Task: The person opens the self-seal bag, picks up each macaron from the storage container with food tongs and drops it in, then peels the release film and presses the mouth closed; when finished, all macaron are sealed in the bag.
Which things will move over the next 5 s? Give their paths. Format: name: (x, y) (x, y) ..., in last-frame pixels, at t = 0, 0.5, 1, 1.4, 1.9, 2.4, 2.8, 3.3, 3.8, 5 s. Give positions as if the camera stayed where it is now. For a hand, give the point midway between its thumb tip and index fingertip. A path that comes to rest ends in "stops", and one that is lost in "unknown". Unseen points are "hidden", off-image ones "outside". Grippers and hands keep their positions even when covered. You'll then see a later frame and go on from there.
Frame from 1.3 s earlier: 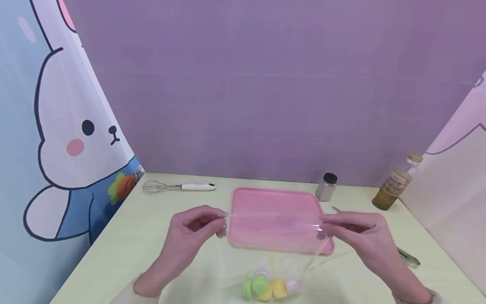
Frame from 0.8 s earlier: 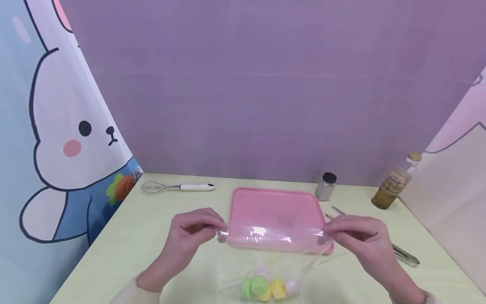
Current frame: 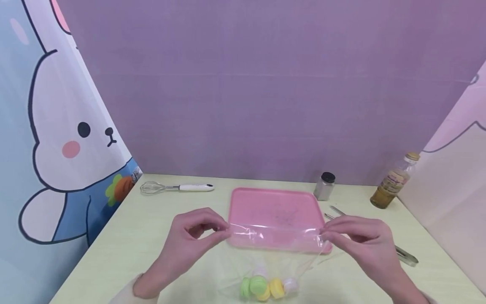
clear self-seal bag of macarons: (269, 263) (269, 264) (270, 265) (268, 264) (267, 265) (267, 269) (267, 269) (266, 269) (265, 270) (212, 264)
left hand: (226, 232) (227, 227) (227, 230) (226, 231) (224, 232) (252, 240) (253, 247) (250, 246) (230, 243) (158, 231)
right hand: (326, 236) (322, 230) (323, 235) (316, 232) (292, 243) (287, 250) (281, 250) (279, 249) (303, 247) (253, 235)

